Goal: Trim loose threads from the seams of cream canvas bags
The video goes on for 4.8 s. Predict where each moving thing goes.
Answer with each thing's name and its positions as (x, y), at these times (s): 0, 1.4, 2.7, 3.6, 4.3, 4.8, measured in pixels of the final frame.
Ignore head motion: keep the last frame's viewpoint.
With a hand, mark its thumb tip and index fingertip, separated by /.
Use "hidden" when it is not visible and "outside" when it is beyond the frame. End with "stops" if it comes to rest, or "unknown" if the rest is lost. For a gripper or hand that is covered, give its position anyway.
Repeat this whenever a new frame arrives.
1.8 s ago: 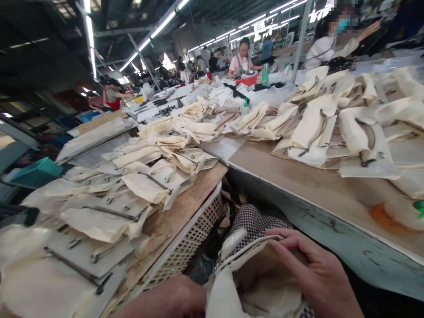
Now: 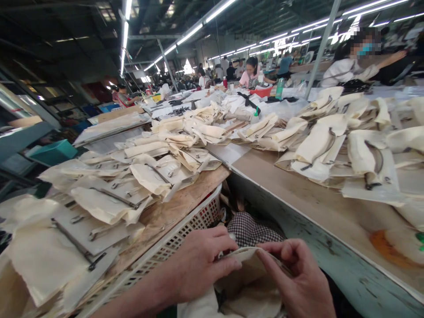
cream canvas bag: (242, 288) (235, 250) (246, 265) (245, 284) (249, 284) (257, 291)
left hand: (239, 262)/(233, 266) (246, 207)/(245, 214) (262, 233)/(268, 232) (268, 238)/(268, 242) (269, 230)/(269, 234) (271, 229)/(270, 234)
right hand: (264, 252)/(285, 264) (264, 265)/(246, 251) (268, 293)/(262, 240) (263, 300)/(266, 243) outside/(258, 313) (285, 311)/outside

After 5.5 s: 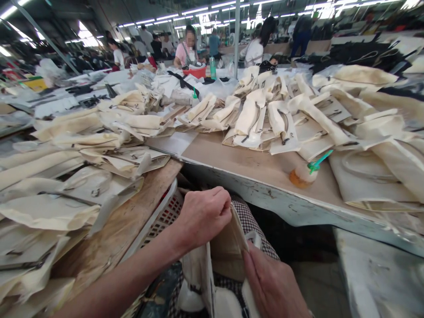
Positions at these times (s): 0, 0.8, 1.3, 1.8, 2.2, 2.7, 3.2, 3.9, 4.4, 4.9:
cream canvas bag: (220, 265) (209, 253) (203, 245) (202, 245) (202, 248) (200, 245) (198, 249) (196, 252) (201, 247) (203, 247)
left hand: (223, 207)/(224, 211) (213, 208)/(213, 214) (213, 211)/(210, 215) (212, 211)/(209, 217) (214, 217)/(213, 207) (202, 226)/(201, 223) (200, 229)/(203, 225) (194, 228)/(199, 224) (197, 226)/(201, 224) (199, 231)/(203, 224)
right hand: (248, 258)/(234, 248) (229, 234)/(216, 219) (230, 238)/(215, 221) (228, 240)/(217, 220) (223, 224)/(214, 208) (217, 216)/(209, 208) (210, 222)/(203, 223) (205, 221)/(201, 226) (210, 220)/(210, 226) (209, 216)/(211, 224)

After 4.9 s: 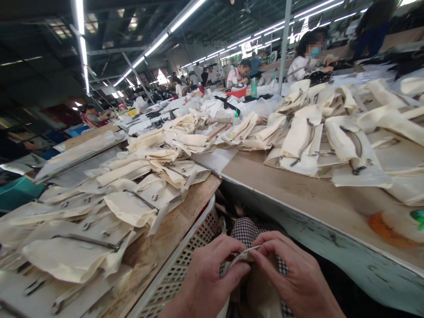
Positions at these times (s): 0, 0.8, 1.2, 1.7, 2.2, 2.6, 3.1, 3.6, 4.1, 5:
cream canvas bag: (250, 290) (254, 281) (253, 279) (254, 279) (259, 283) (260, 281) (258, 280) (257, 281) (261, 292) (264, 288)
left hand: (245, 267)/(250, 260) (248, 246)/(248, 257) (248, 246)/(247, 256) (259, 245)/(253, 251) (258, 245)/(265, 250) (263, 242)/(266, 249) (262, 241)/(265, 248) (268, 246)/(269, 246) (273, 249)/(272, 251) (269, 247)/(275, 248)
right hand: (257, 252)/(259, 262) (268, 255)/(267, 257) (265, 249)/(264, 255) (268, 260)/(267, 241) (275, 259)/(264, 246) (276, 259)/(267, 247) (277, 260)/(271, 246) (275, 255)/(267, 246) (274, 258)/(266, 247) (276, 260)/(268, 247)

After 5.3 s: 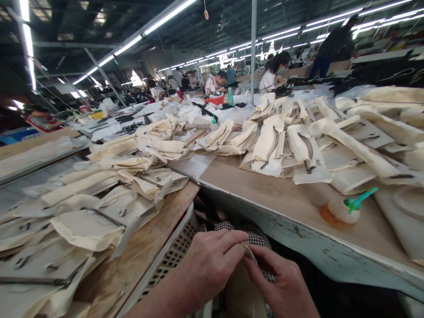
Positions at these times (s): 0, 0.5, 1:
left hand: (243, 255)/(246, 254) (239, 254)/(243, 258) (241, 257)/(246, 266)

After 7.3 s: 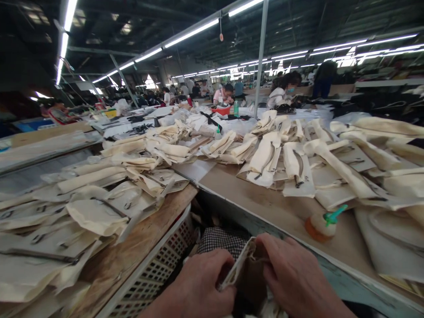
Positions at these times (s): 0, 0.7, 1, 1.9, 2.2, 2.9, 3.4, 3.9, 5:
cream canvas bag: (246, 287) (251, 294) (254, 298) (242, 299) (241, 298) (238, 295) (240, 282) (239, 279) (240, 275)
left hand: (227, 290)/(235, 283) (225, 272)/(231, 277) (230, 282)/(236, 287) (230, 291)/(228, 282) (227, 285)/(223, 281) (221, 269)/(225, 271) (229, 253)/(225, 261) (235, 247)/(230, 255) (234, 242)/(230, 253)
right hand: (278, 266)/(260, 256) (287, 286)/(281, 299) (267, 281)/(273, 281) (256, 250)/(258, 259) (256, 246)/(257, 257) (247, 240)/(248, 248) (243, 239)/(242, 245) (242, 240)/(242, 247) (248, 241)/(253, 252)

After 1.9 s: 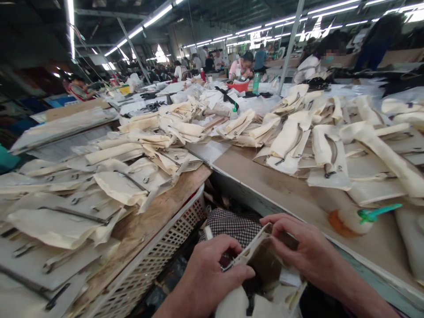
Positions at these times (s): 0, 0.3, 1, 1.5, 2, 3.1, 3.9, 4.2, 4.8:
cream canvas bag: (260, 281) (259, 279) (255, 276) (257, 265) (256, 261) (257, 257) stops
left hand: (248, 272)/(244, 263) (244, 265)/(240, 261) (238, 249)/(241, 251) (246, 236)/(242, 243) (252, 230)/(247, 237) (251, 226)/(246, 235) (251, 227)/(246, 235) (254, 226)/(251, 231) (252, 225)/(251, 231)
right hand: (276, 237)/(278, 246) (276, 233)/(277, 244) (266, 225)/(267, 233) (262, 225)/(260, 229) (261, 225)/(260, 232) (267, 227)/(273, 239) (268, 228)/(267, 234) (265, 228)/(265, 228) (266, 222)/(261, 225)

